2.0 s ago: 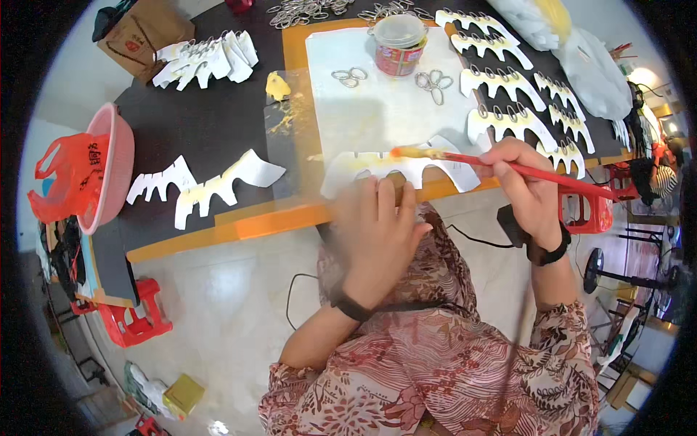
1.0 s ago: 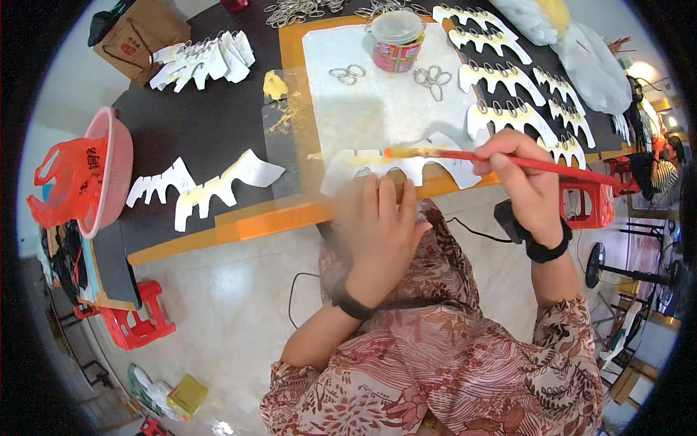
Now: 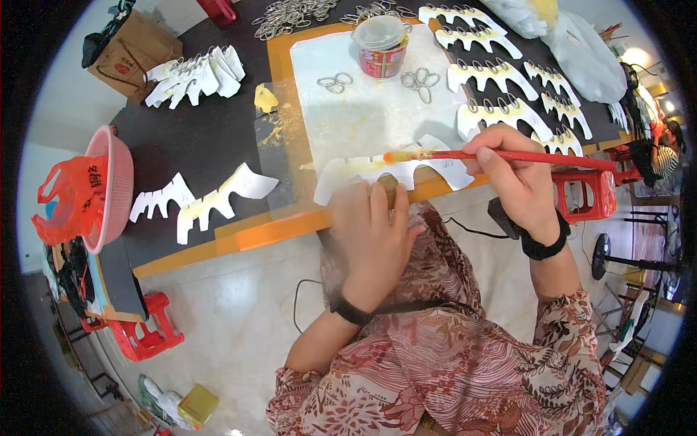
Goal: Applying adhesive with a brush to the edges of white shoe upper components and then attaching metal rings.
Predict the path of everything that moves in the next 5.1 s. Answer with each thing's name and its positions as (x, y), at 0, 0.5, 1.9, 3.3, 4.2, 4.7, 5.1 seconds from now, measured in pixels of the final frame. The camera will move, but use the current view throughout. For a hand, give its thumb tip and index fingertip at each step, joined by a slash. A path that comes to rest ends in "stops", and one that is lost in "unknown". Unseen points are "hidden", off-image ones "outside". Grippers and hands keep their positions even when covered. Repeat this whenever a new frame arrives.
red-handled glue brush: (501, 156) (518, 153) (496, 161) (509, 157) (527, 149) (519, 153) (510, 155)
left hand: (415, 230)/(405, 191) (420, 230)/(405, 191) (423, 234)/(411, 193) (423, 233)/(411, 193) (426, 236)/(410, 193) (429, 231)/(411, 191) (435, 233)/(416, 192)
right hand: (484, 152)/(473, 153) (503, 147)/(495, 153) (478, 163)/(466, 162) (493, 154)/(482, 156) (506, 148)/(497, 151) (511, 147)/(498, 149) (496, 149)/(484, 151)

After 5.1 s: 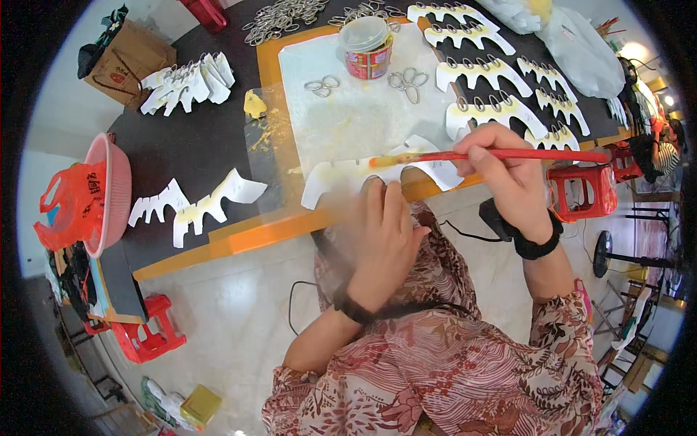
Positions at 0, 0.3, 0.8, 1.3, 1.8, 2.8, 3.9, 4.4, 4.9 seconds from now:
red-handled glue brush: (492, 154) (511, 147) (496, 168) (503, 176) (495, 178) (497, 185) (508, 180) (512, 175) (509, 186)
left hand: (422, 234)/(401, 193) (423, 229)/(402, 193) (431, 232)/(422, 185) (434, 240)/(434, 190) stops
right hand: (477, 148)/(466, 150) (496, 143)/(485, 145) (503, 178)/(493, 166) (518, 177)/(503, 178) (508, 175)/(492, 177) (504, 183)/(491, 186) (518, 180)/(503, 182) (522, 175)/(510, 173) (518, 197)/(510, 186)

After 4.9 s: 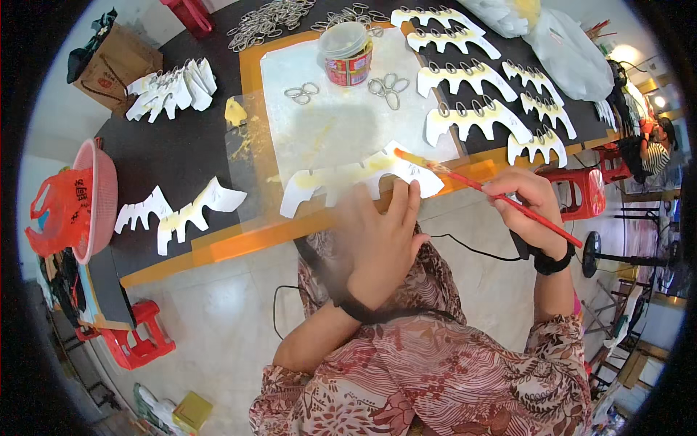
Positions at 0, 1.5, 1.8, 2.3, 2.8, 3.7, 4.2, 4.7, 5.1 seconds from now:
red-handled glue brush: (490, 192) (512, 155) (512, 120) (500, 81) (480, 59) (486, 51) (480, 62) (482, 68) (476, 95)
left hand: (422, 237)/(414, 187) (417, 236)/(412, 187) (431, 233)/(419, 183) (353, 136)/(322, 74) (346, 64)/(316, 42) (347, 66)/(319, 44) (346, 148)/(330, 116) (407, 250)/(408, 220) (407, 251)/(407, 217)
right hand: (501, 202)/(491, 192) (531, 159)/(517, 153) (550, 121)/(526, 118) (527, 74)/(503, 74) (486, 43)/(464, 51) (486, 34)/(469, 48) (504, 61)/(485, 61) (513, 79)/(491, 69) (499, 94)/(482, 90)

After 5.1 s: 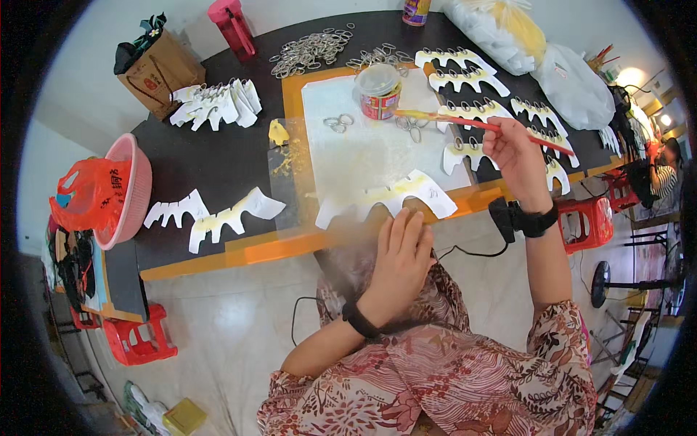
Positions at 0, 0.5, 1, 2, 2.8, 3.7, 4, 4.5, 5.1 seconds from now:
red-handled glue brush: (487, 126) (498, 173) (495, 190) (492, 204) (509, 187) (492, 192) (495, 188) (484, 192) (480, 196)
white notched shoe upper piece: (384, 195) (388, 193) (387, 192) hidden (382, 193) (384, 192) (338, 148) (259, 150) (239, 163)
left hand: (428, 263)/(429, 230) (443, 250)/(443, 211) (443, 251)/(442, 213) unknown
right hand: (505, 125)/(492, 122) (529, 170)/(515, 169) (508, 195)/(497, 188) (504, 214)/(491, 206) (524, 217)/(517, 210) (511, 225)/(508, 218) (517, 225)/(512, 215) (508, 233)/(502, 223) (503, 240)/(497, 227)

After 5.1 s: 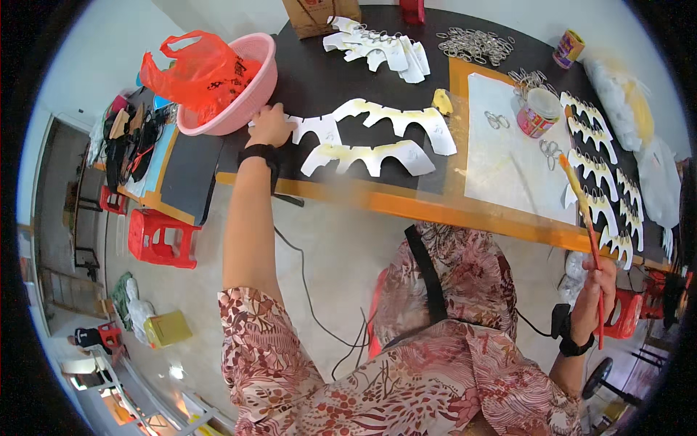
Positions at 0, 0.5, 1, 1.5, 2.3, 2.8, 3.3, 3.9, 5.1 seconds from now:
red-handled glue brush: (592, 242) (592, 248) (591, 255) (536, 214) (410, 129) (467, 151) (604, 233) (600, 197) (557, 200)
white notched shoe upper piece: (303, 124) (295, 125) (294, 63) (287, 71) (246, 72) (317, 70) (563, 200) (534, 178) hidden
white notched shoe upper piece: (368, 155) (368, 155) (368, 155) (368, 155) (353, 140) (357, 146) stops
left hand: (294, 126)/(278, 110) (259, 118)/(251, 115) (254, 43)/(245, 38) (241, 65)/(237, 65) (193, 82)/(195, 79) (206, 106)/(224, 79) (485, 178)/(486, 176) (477, 180)/(473, 169) unknown
right hand: (594, 285)/(595, 273) (593, 289)/(594, 280) (589, 289)/(591, 279) (505, 246)/(501, 242) (394, 166)/(390, 161) (412, 191)/(429, 183) (573, 226)/(587, 232) (617, 234)/(598, 211) (582, 202)/(570, 200)

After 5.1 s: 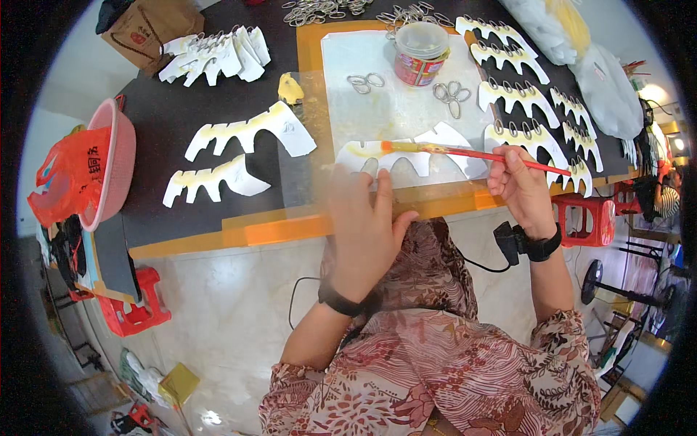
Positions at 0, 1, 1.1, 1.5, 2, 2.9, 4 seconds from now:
red-handled glue brush: (477, 155) (493, 167) (500, 167) (506, 163) (533, 163) (541, 84) (528, 90)
white notched shoe upper piece: hidden (417, 151) (418, 152) (419, 150) (429, 149) (483, 154) (483, 154)
right hand: (512, 151)/(495, 151) (518, 178)/(510, 173) (523, 180)/(515, 176) (534, 165)/(520, 165) (550, 177)/(547, 170) (536, 76)/(521, 74) (550, 97)/(540, 95)

